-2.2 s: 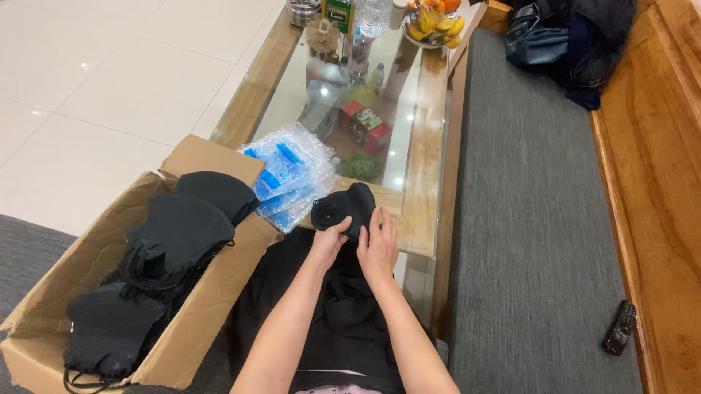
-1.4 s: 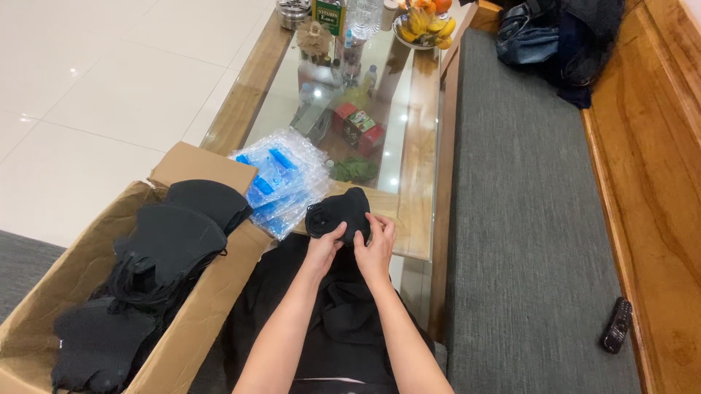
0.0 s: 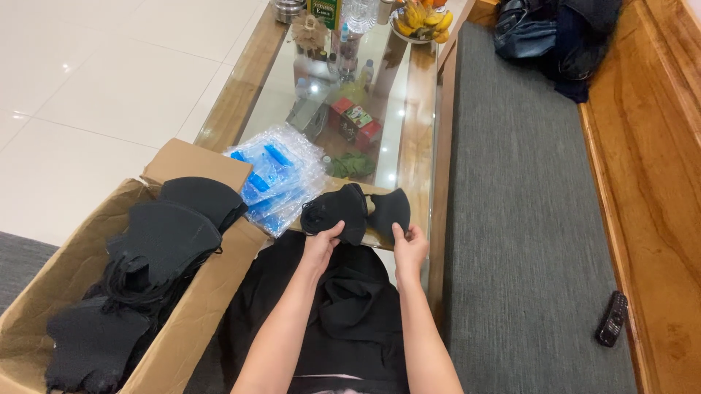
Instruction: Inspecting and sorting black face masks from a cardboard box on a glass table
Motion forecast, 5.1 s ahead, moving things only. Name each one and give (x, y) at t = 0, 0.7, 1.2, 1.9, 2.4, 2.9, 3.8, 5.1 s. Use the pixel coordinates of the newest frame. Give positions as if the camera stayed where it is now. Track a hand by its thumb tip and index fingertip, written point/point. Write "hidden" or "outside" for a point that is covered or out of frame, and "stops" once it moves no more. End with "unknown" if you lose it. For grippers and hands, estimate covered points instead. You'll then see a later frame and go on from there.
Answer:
right hand: (395, 226)/(399, 230) (391, 232)/(397, 220) (395, 233)/(401, 219) (372, 226)/(371, 215) (355, 226)/(359, 215) (359, 223)/(361, 217) (408, 231)/(414, 228) (357, 228)/(365, 209)

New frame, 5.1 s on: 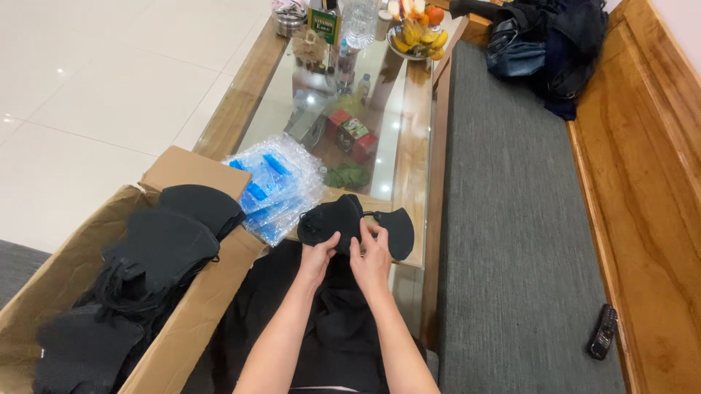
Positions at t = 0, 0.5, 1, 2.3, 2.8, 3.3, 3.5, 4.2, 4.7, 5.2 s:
black face mask: hidden hidden (354, 222) (394, 233) stops
right hand: (354, 240)/(362, 220) (348, 240)/(350, 236) (371, 232)/(373, 228) unknown

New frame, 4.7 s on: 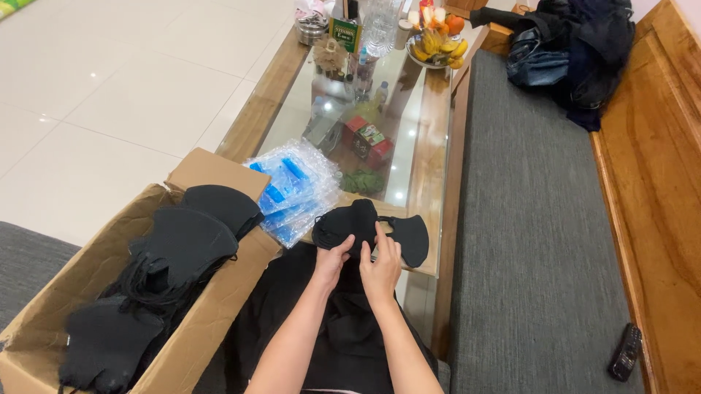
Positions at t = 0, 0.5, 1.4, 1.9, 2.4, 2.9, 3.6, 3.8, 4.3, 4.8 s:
black face mask: hidden hidden (395, 223) (403, 235) (402, 234) (408, 239) stops
right hand: (366, 243)/(376, 226) (365, 240)/(375, 232) (408, 239)/(410, 239) (419, 248)/(424, 247) (417, 247)/(420, 240) (371, 235)/(376, 220) (362, 242)/(364, 238) (360, 242)/(366, 234) (364, 231)/(369, 218) (365, 235)/(367, 228)

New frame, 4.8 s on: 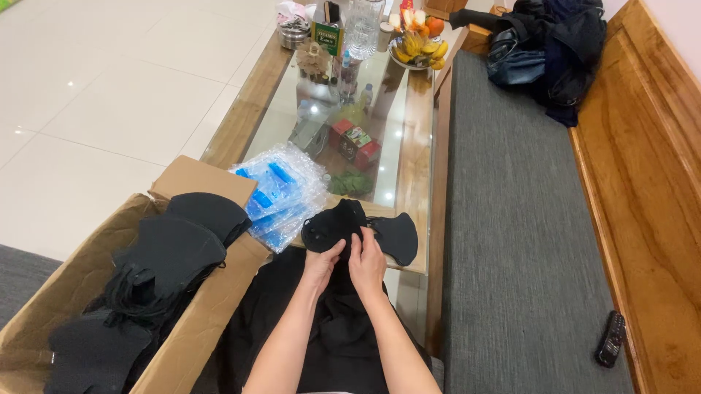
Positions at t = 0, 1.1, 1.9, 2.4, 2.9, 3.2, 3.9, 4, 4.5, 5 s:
stack of black face masks: (333, 227) (334, 232) (330, 253) (326, 263) (328, 267) (325, 263) (325, 278) (320, 280) (318, 270) (320, 269)
left hand: (352, 238)/(335, 225) (346, 240)/(331, 227) (339, 263)/(324, 246) (332, 281)/(328, 264) (336, 284)/(334, 271) (336, 278)/(324, 262) (334, 288)/(319, 273) (333, 290)/(319, 274) (331, 283)/(320, 269) (328, 285)/(324, 275)
right hand: (356, 236)/(357, 229) (407, 248)/(420, 239) (345, 269)/(357, 250) (342, 281)/(350, 262) (346, 280)/(348, 276) (346, 281)/(357, 270) (340, 271)/(339, 255) (340, 274)/(343, 268) (354, 276)/(351, 271) (411, 249)/(414, 246)

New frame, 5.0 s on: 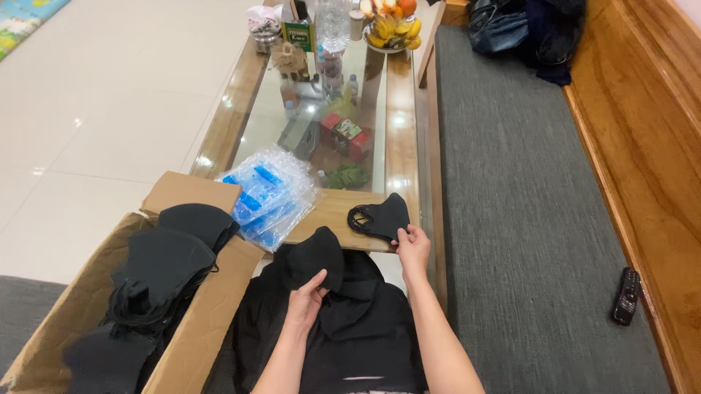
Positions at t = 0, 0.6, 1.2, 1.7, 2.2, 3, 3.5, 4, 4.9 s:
stack of black face masks: (315, 259) (320, 254) (329, 258) (316, 258) (318, 256) (321, 252) (323, 249) (331, 258) (321, 262)
black face mask: hidden hidden hidden hidden (363, 221) (387, 220) stops
left hand: (325, 273)/(321, 264) (331, 265)/(318, 251) (340, 265)/(328, 254) (334, 260)/(324, 255) (331, 265)/(318, 251) (332, 263)/(320, 246) (335, 255)/(317, 247) (351, 258)/(332, 247) (338, 262)/(322, 251)
right hand: (402, 229)/(406, 225) (399, 235)/(410, 228) (360, 243)/(358, 227) (338, 257)/(339, 251) (380, 236)/(380, 233) (401, 233)/(409, 220) (394, 235)/(399, 224) (356, 241)/(356, 223) (365, 242)/(365, 239)

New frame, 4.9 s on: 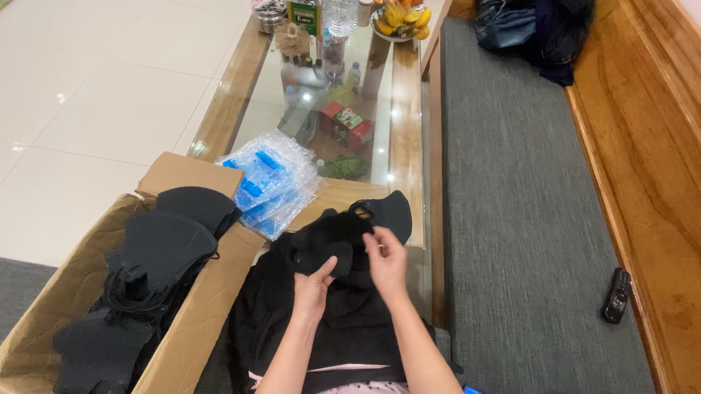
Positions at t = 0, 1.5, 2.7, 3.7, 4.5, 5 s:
black face mask: (342, 229) (387, 212) (388, 218) (388, 218) hidden hidden
right hand: (367, 235)/(367, 232) (398, 225)/(404, 210) (357, 226)/(355, 207) (349, 251)/(349, 247) (399, 226)/(408, 220) (395, 226)/(408, 218)

